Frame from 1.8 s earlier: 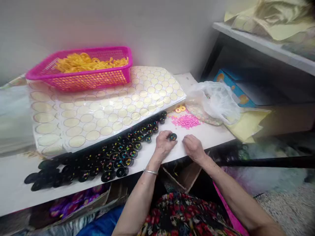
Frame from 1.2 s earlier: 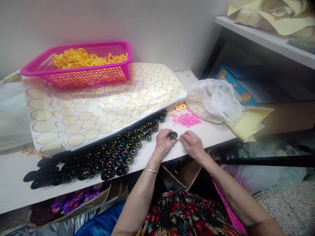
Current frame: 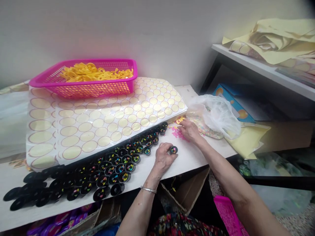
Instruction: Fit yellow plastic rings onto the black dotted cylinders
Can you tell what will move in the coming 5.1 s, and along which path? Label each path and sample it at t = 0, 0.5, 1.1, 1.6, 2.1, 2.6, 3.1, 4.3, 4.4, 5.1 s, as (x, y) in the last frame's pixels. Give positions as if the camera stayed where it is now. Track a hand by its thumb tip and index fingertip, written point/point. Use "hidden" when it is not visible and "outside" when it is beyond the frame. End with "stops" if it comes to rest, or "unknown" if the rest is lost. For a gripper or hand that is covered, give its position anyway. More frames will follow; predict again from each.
black dotted cylinder: (173, 150) (174, 150) (173, 150) (173, 150) (173, 150) (174, 151) (176, 152) (176, 155) (176, 154) (179, 164)
yellow plastic ring: (179, 121) (179, 121) hidden hidden (184, 146) (188, 151) (177, 150) (176, 153) (176, 152) (181, 162)
left hand: (175, 155)/(174, 149) (175, 155)/(174, 150) (174, 155)/(173, 150) (174, 154)/(174, 149) (176, 155)/(174, 149) (176, 155)/(175, 149) (165, 155)/(168, 145) (175, 146)/(176, 149) (175, 145)/(176, 149) (187, 166)/(182, 159)
right hand: (179, 127)/(179, 128) (184, 125)/(182, 125) (180, 120)/(181, 114) (185, 120)/(182, 116) (187, 148)/(187, 147) (192, 154)/(190, 154) (174, 153)/(172, 145) (177, 145)/(174, 150) (177, 145)/(174, 149) (186, 158)/(183, 161)

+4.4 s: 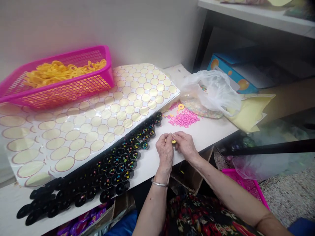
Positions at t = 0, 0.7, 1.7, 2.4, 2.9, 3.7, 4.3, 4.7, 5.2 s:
black dotted cylinder: (174, 144) (177, 154) (197, 185) (194, 185) hidden hidden hidden hidden hidden
yellow plastic ring: (174, 142) (177, 151) (198, 182) (196, 182) hidden hidden hidden hidden hidden
yellow plastic ring: (181, 106) (181, 106) (181, 106) (181, 106) (181, 106) (186, 104) (190, 103) (188, 104) (185, 106)
left hand: (172, 135)/(173, 138) (187, 154)/(180, 148) (205, 196)/(206, 181) (198, 197)/(199, 179) (176, 136)/(177, 130) (176, 113)/(180, 110) (174, 116)/(177, 115) (171, 119)/(173, 115) (171, 121)/(171, 115)
right hand: (173, 135)/(171, 139) (182, 148)/(181, 150) (205, 194)/(189, 181) (199, 201)/(186, 186) (190, 180)/(184, 173) (186, 110)/(182, 110) (192, 103)/(189, 103) (178, 106)/(176, 107) (186, 106)/(184, 107)

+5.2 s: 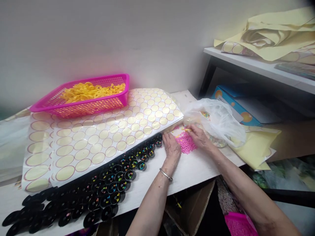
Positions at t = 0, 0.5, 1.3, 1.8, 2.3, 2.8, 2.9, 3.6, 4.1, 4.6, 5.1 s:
yellow plastic ring: (188, 130) (203, 143) (203, 139) (201, 139) (177, 135) (173, 134) (175, 137) stops
left hand: (172, 143)/(174, 136) (182, 132)/(185, 133) (190, 132)/(192, 134) (190, 144)/(187, 138) (184, 150)/(185, 148) (164, 166)/(165, 167) (160, 170)/(162, 170) (161, 145)/(161, 143) (174, 169)/(177, 166) (178, 174)/(175, 167) (179, 172)/(178, 169)
right hand: (188, 130)/(186, 131) (205, 145)/(202, 144) (206, 141)/(205, 138) (204, 140)/(202, 139) (180, 133)/(178, 135) (176, 138)/(174, 138) (179, 141)/(178, 141) (189, 162)/(189, 165) (185, 167)/(185, 169) (188, 168)/(187, 171) (176, 169)/(174, 172)

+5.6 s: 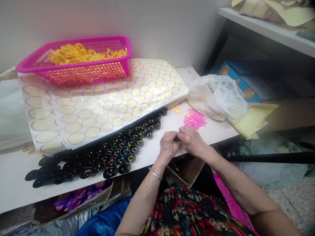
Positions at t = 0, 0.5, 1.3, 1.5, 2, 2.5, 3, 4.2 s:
yellow plastic ring: (178, 111) (177, 110) (185, 148) (181, 148) (179, 136) (180, 134) (180, 137) (197, 167)
black dotted cylinder: (176, 138) (178, 137) (183, 143) (180, 138) (180, 138) (180, 136) (181, 139) (195, 169)
left hand: (180, 140)/(180, 139) (180, 142)/(179, 136) (187, 144)/(184, 141) (182, 144)/(177, 144) (170, 134)/(171, 137) (180, 133)/(180, 135) (181, 130)/(180, 134) (205, 179)/(204, 171)
right hand: (182, 137)/(179, 139) (176, 113)/(180, 110) (187, 144)/(183, 146) (180, 153)/(178, 147) (178, 139)/(178, 136) (179, 137)/(177, 134) (183, 130)/(179, 135) (201, 176)/(192, 164)

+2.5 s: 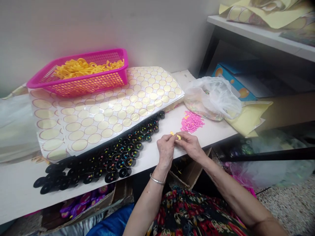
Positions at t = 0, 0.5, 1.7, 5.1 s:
yellow plastic ring: (178, 137) (178, 139) (195, 169) hidden
black dotted cylinder: (177, 139) (178, 142) (193, 170) hidden
left hand: (177, 135)/(178, 138) (178, 133)/(177, 137) (203, 180)/(201, 172) unknown
right hand: (176, 140)/(175, 137) (180, 132)/(177, 137) (198, 177)/(190, 166) (196, 91)/(193, 94)

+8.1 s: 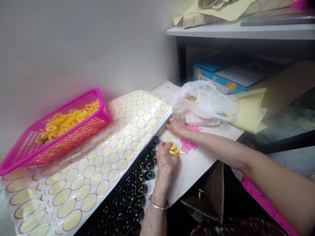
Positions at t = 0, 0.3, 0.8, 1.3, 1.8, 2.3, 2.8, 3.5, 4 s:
handful of yellow plastic rings: (173, 149) (172, 146) (170, 137) (169, 137) (172, 137) (173, 138) (172, 145) stops
left hand: (174, 154)/(174, 145) (174, 150)/(173, 143) (172, 143)/(173, 139) (172, 145)/(173, 140) (176, 144)/(173, 140) (183, 150)/(173, 134) (171, 133)/(169, 132) (163, 125)/(163, 124) (162, 124)/(160, 126)
right hand: (168, 124)/(170, 124) (170, 123)/(170, 124) (180, 124)/(179, 127) (171, 123)/(170, 122) (181, 109)/(180, 112) (170, 120)/(169, 121) (167, 120)/(166, 123) (167, 118)/(164, 120) (172, 123)/(172, 125)

